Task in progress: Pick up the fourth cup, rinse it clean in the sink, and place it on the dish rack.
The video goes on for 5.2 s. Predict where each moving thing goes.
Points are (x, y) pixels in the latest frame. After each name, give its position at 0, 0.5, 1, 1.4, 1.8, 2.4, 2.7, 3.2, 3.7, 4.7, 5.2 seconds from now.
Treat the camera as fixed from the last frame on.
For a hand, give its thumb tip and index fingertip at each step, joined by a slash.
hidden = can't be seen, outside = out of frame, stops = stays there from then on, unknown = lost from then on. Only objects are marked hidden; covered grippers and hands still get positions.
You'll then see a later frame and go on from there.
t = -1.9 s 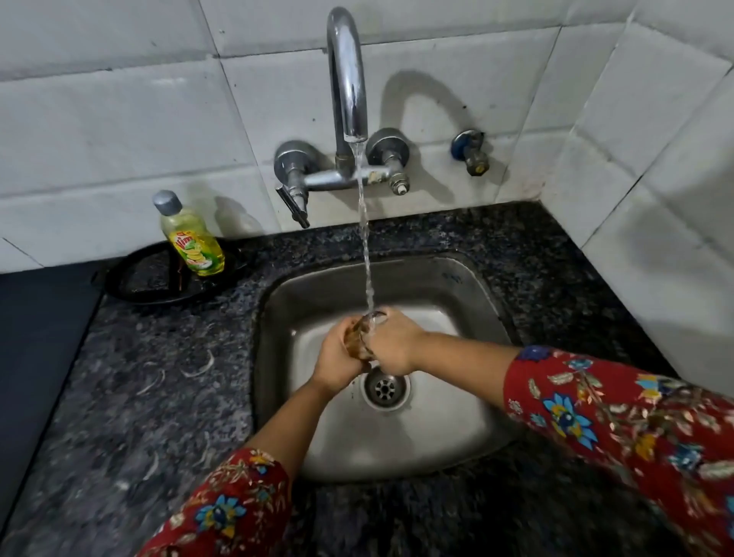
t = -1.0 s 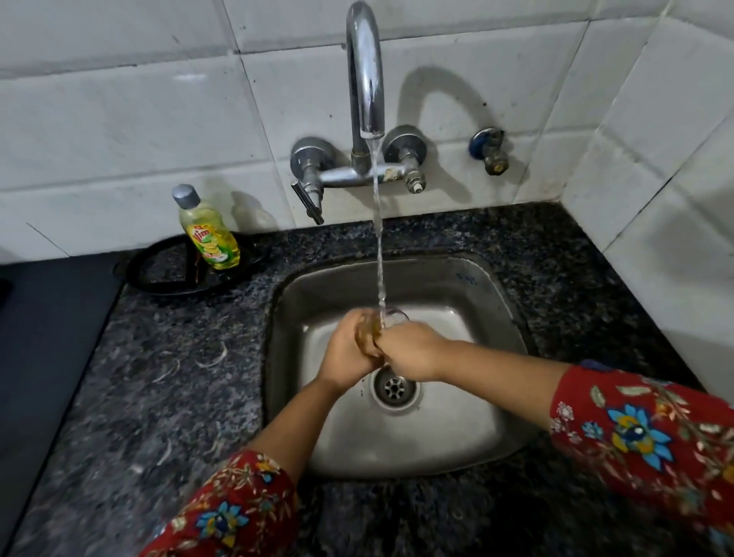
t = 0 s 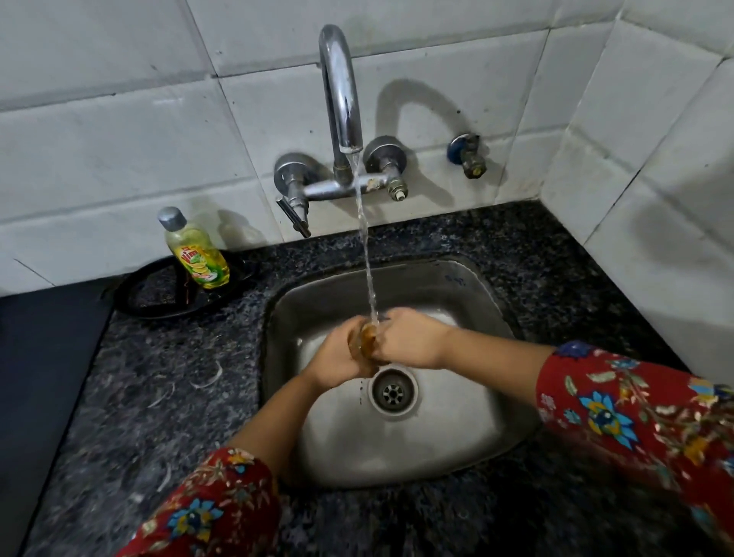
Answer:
clear drinking glass: (366, 345) (355, 368) (357, 354) (367, 341) (365, 338) (366, 337) (363, 328) (360, 334) (354, 368) (368, 317) (361, 314)
left hand: (382, 370)/(377, 329) (337, 368)/(351, 341) (351, 383)/(353, 336) (379, 372)/(381, 326) (384, 354)/(379, 325) (380, 361)/(378, 323) (378, 358)/(374, 318) (373, 357)/(369, 319) (332, 380)/(338, 341) (391, 339)/(378, 312) (392, 332)/(376, 306)
right hand: (391, 342)/(386, 351) (385, 389)/(371, 369) (391, 383)/(363, 355) (385, 347)/(386, 346) (386, 340)/(382, 340) (390, 333)/(384, 342) (385, 326)/(377, 334) (384, 344)/(372, 362) (384, 356)/(371, 357) (364, 291)/(373, 304) (355, 283)/(365, 296)

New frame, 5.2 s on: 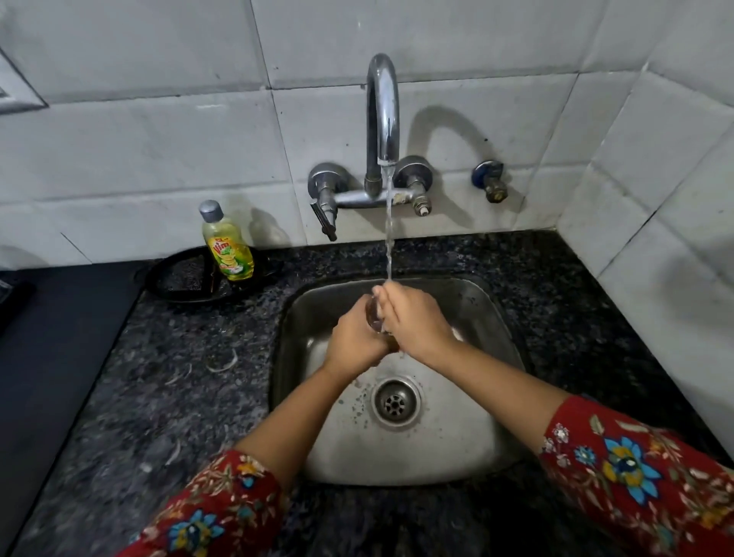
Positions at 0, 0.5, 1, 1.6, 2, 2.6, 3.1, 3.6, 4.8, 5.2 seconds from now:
clear drinking glass: (377, 318) (376, 324) (379, 323) (382, 316) (387, 328) (377, 321) (393, 313) (375, 293) (371, 297) (398, 326)
left hand: (405, 338)/(391, 313) (400, 342)/(405, 318) (398, 344)/(396, 316) (402, 334)/(390, 307) (412, 327)/(402, 282) (360, 299)/(392, 303) (378, 281)/(410, 293) (397, 280)/(360, 284) (357, 287)/(380, 289) (408, 297)/(403, 305)
right hand: (375, 287)/(382, 302) (385, 287)/(391, 302) (385, 300)/(378, 304) (385, 292)/(378, 301) (376, 258)/(386, 299) (387, 311)/(376, 313) (410, 289)/(390, 286) (389, 348)/(402, 296) (348, 295)/(380, 278) (389, 366)/(406, 316)

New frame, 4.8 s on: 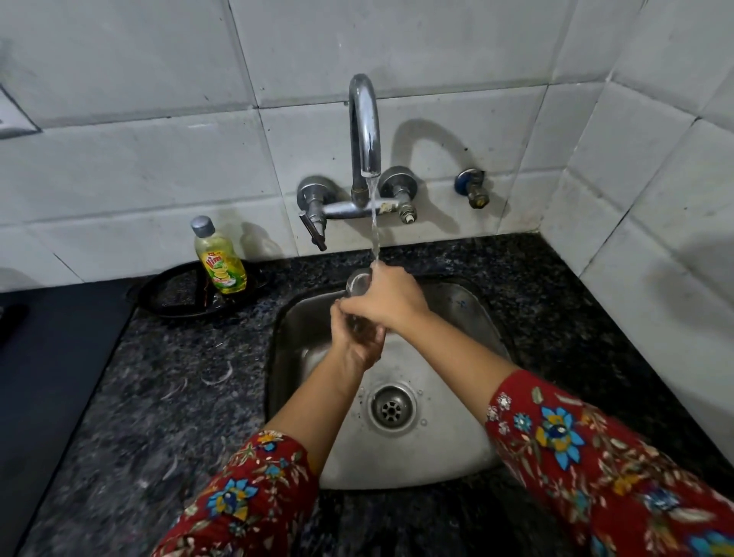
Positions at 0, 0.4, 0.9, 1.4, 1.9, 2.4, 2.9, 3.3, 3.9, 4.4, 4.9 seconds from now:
clear drinking glass: (361, 303) (388, 330) (389, 348) (382, 339) (381, 328) (408, 338) (409, 333) (419, 344) (107, 355) outside outside
left hand: (348, 294)/(370, 295) (397, 301)/(393, 309) (399, 313)/(401, 298) (336, 256)/(310, 240) (328, 239)/(307, 213) (355, 310)/(356, 301) (369, 336)/(353, 321) (371, 346)/(356, 324) outside outside outside
right hand: (338, 302)/(369, 284) (380, 369)/(396, 321) (373, 367)/(365, 351) (359, 357)/(368, 319) (366, 349)/(388, 312) (397, 356)/(416, 318) (413, 354)/(410, 305) (422, 359)/(413, 315) (110, 352)/(121, 350) outside outside

